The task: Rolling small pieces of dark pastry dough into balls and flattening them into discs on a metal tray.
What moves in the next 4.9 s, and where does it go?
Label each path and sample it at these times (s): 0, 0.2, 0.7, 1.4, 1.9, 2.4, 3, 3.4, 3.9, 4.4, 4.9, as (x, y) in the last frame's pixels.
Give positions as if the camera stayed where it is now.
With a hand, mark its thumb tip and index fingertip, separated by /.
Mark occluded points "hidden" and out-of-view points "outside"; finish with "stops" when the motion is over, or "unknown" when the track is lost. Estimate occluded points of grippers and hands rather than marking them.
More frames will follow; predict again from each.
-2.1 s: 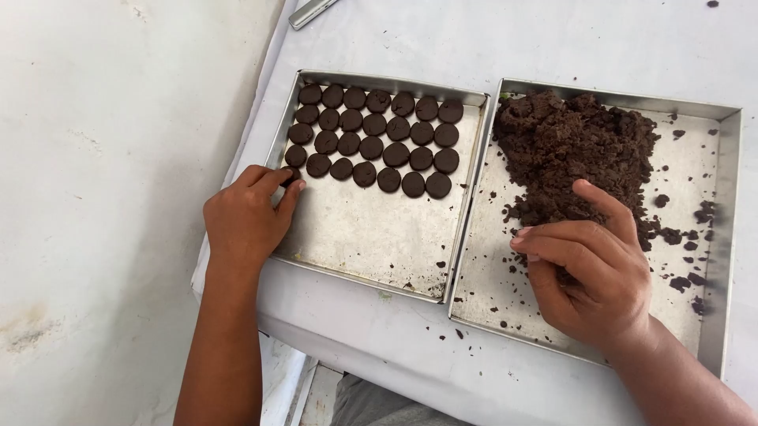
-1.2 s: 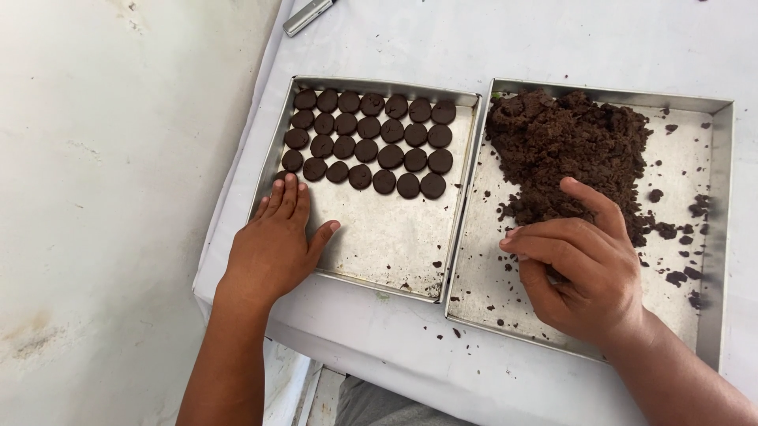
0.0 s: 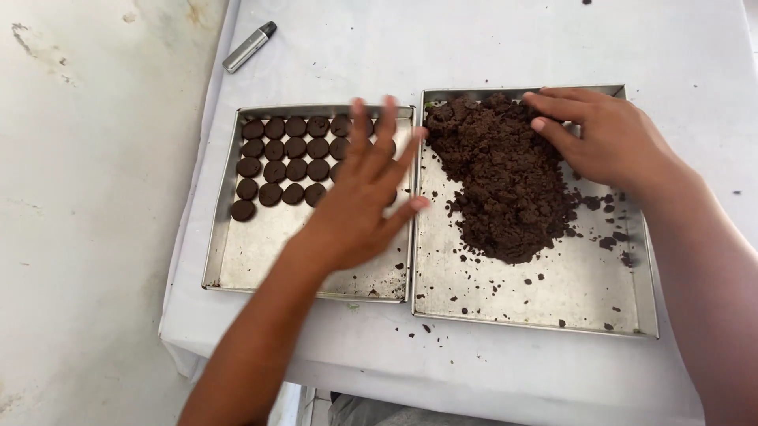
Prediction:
small round piece of dark dough: hidden hidden (543, 101) (566, 122) (597, 146) (572, 172) (577, 146) (577, 166) (594, 145) (439, 198) (429, 192)
left hand: (430, 196)/(415, 123) (473, 231)/(473, 159) (467, 244)/(479, 176) (462, 244)/(488, 186) (457, 246)/(488, 195) (453, 241)/(483, 193) (455, 237)/(479, 205) (453, 236)/(479, 201) (454, 225)/(483, 199) (407, 132)/(460, 155) (384, 138)/(441, 148)
right hand: (535, 120)/(524, 96) (539, 112)/(523, 109) (532, 108)/(536, 95) (571, 124)/(559, 123) (604, 137)/(585, 138) (573, 170)/(563, 161) (566, 140)/(570, 123) (578, 173)/(570, 155) (576, 145)/(565, 141) (461, 214)/(440, 198) (437, 273)/(436, 196)

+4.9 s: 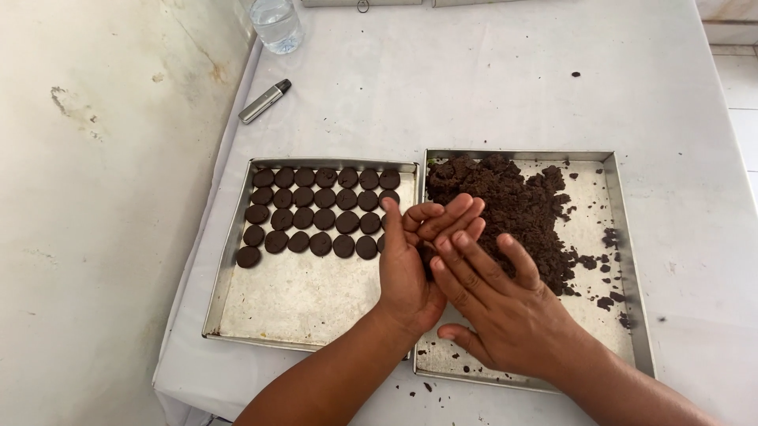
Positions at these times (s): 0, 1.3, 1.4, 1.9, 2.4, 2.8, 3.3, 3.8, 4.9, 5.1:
left hand: (386, 200)/(440, 214) (450, 217)/(482, 250) (442, 216)/(484, 242) (404, 212)/(474, 222) (459, 232)/(497, 230) (487, 248)/(489, 226) (441, 225)/(486, 222) (380, 219)/(453, 205) (393, 223)/(477, 229) (369, 219)/(449, 208)
right hand: (435, 333)/(435, 258) (481, 315)/(462, 308) (474, 302)/(456, 281) (460, 302)/(444, 288) (485, 275)/(481, 258) (503, 264)/(492, 240) (483, 280)/(485, 256) (446, 333)/(427, 289) (440, 345)/(431, 275) (446, 354)/(429, 292)

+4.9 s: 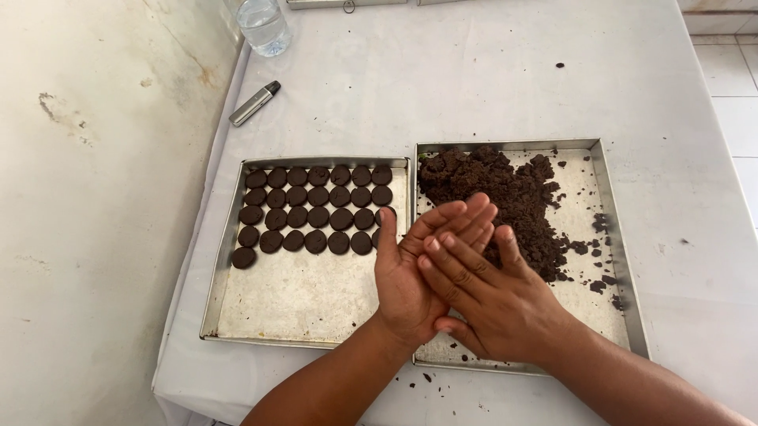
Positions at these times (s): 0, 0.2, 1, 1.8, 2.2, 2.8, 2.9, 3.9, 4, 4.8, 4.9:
small round piece of dark dough: hidden hidden hidden (430, 261) (431, 259) hidden hidden hidden (438, 268) (484, 225) (486, 225)
left hand: (382, 210)/(463, 210) (359, 207)/(435, 191) (363, 212)/(450, 183) (346, 211)/(435, 172) (348, 211)/(438, 170) (390, 217)/(480, 197) (368, 212)/(458, 182) (386, 213)/(471, 199) (370, 209)/(453, 187) (480, 245)/(479, 213) (482, 247)/(478, 211)
right hand: (434, 328)/(422, 260) (439, 334)/(420, 275) (454, 309)/(434, 262) (458, 310)/(436, 269) (458, 315)/(432, 274) (450, 306)/(429, 269) (456, 304)/(434, 266) (442, 307)/(424, 272) (450, 292)/(436, 259) (495, 243)/(505, 224) (496, 241)/(503, 223)

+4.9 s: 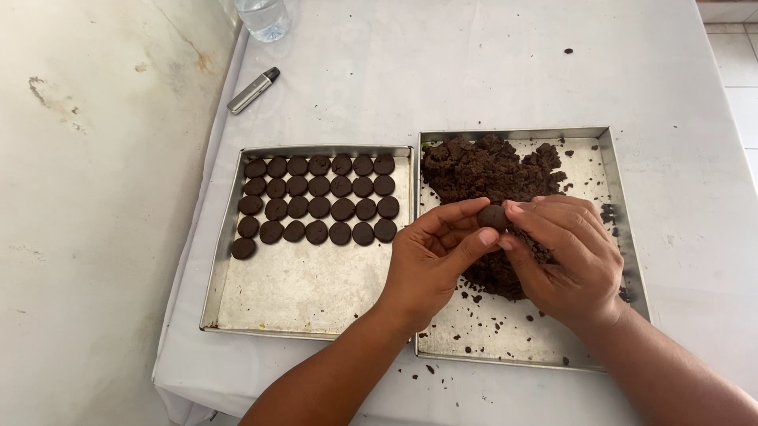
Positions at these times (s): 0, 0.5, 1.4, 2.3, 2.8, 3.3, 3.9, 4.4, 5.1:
small round piece of dark dough: (494, 218) (488, 225) (489, 223) hidden hidden (420, 249) (425, 248) (431, 251) (446, 269)
left hand: (490, 240)/(485, 203) (491, 240)/(490, 214) (480, 230)/(489, 205) (362, 203)/(442, 162) (374, 206)/(439, 154) (333, 201)/(412, 141) (347, 190)/(433, 144) (361, 188)/(447, 148) (384, 203)/(453, 156)
right hand: (504, 234)/(513, 215) (502, 233)/(509, 233) (512, 224)/(516, 189) (446, 305)/(421, 266) (446, 319)/(429, 266) (437, 315)/(422, 266) (444, 304)/(435, 256) (457, 335)/(445, 280) (450, 273)/(459, 264)

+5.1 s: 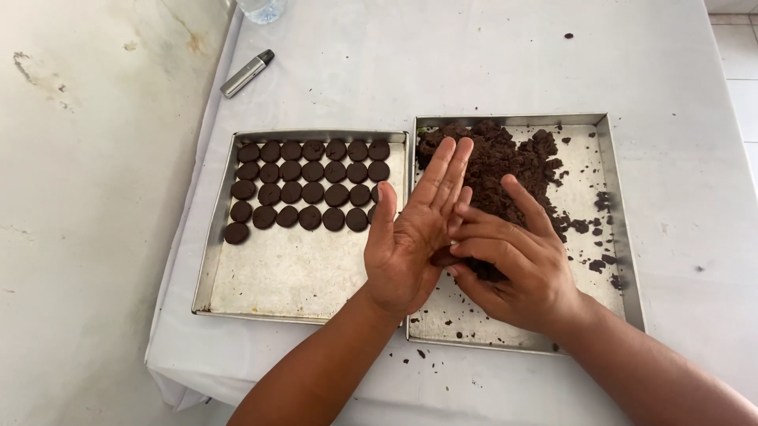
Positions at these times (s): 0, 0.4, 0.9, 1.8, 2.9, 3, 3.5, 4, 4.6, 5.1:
small round piece of dark dough: (445, 256) (501, 206) (492, 215) (491, 219) (490, 220) (489, 221) (496, 227) (413, 215) (257, 251) (256, 242)
left hand: (383, 187)/(454, 140) (484, 222)/(486, 204) (485, 224)/(483, 209) (484, 226)/(486, 198) (483, 228)/(478, 195) (481, 227)/(471, 189) (481, 226)/(465, 176) (409, 221)/(390, 186) (255, 248)/(250, 237) (274, 251)/(247, 232)
right hand: (449, 260)/(458, 251) (510, 223)/(531, 195) (483, 229)/(504, 194) (481, 231)/(503, 189) (487, 230)/(509, 200) (483, 231)/(500, 192) (479, 231)/(506, 202) (459, 240)/(495, 194) (464, 230)/(472, 207) (474, 223)/(467, 217)

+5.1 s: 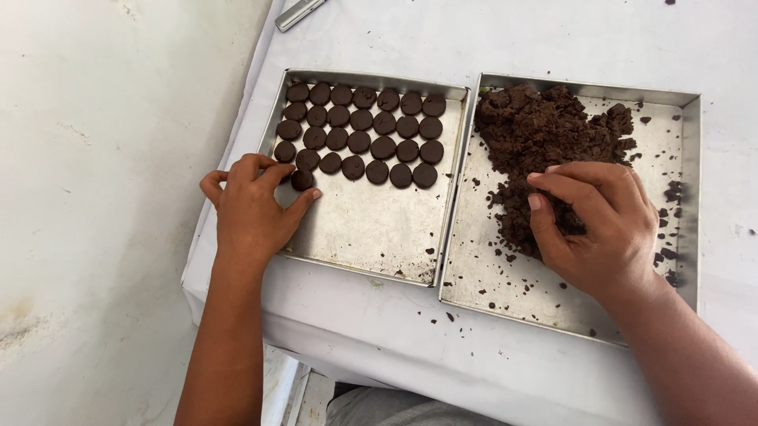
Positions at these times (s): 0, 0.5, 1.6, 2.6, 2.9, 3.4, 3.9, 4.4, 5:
crumbly lump of dark dough: (618, 118) (618, 118) (618, 118) (632, 128) (628, 140) (637, 151) (638, 154) (634, 170) (634, 180)
left hand: (317, 193)/(293, 170) (293, 196)/(297, 187) (338, 214)/(284, 169) (539, 210)/(545, 153) (540, 212)/(550, 155) (549, 220)/(557, 166) (544, 216)/(554, 171) (540, 212)/(548, 173) (541, 215)/(549, 180)
right hand: (540, 187)/(534, 180) (540, 188)/(530, 189) (586, 160)/(571, 162) (626, 138)/(626, 123) (626, 149)/(623, 120) (626, 152)/(623, 138) (651, 153)/(634, 129) (627, 182)/(628, 150) (646, 183)/(628, 182)

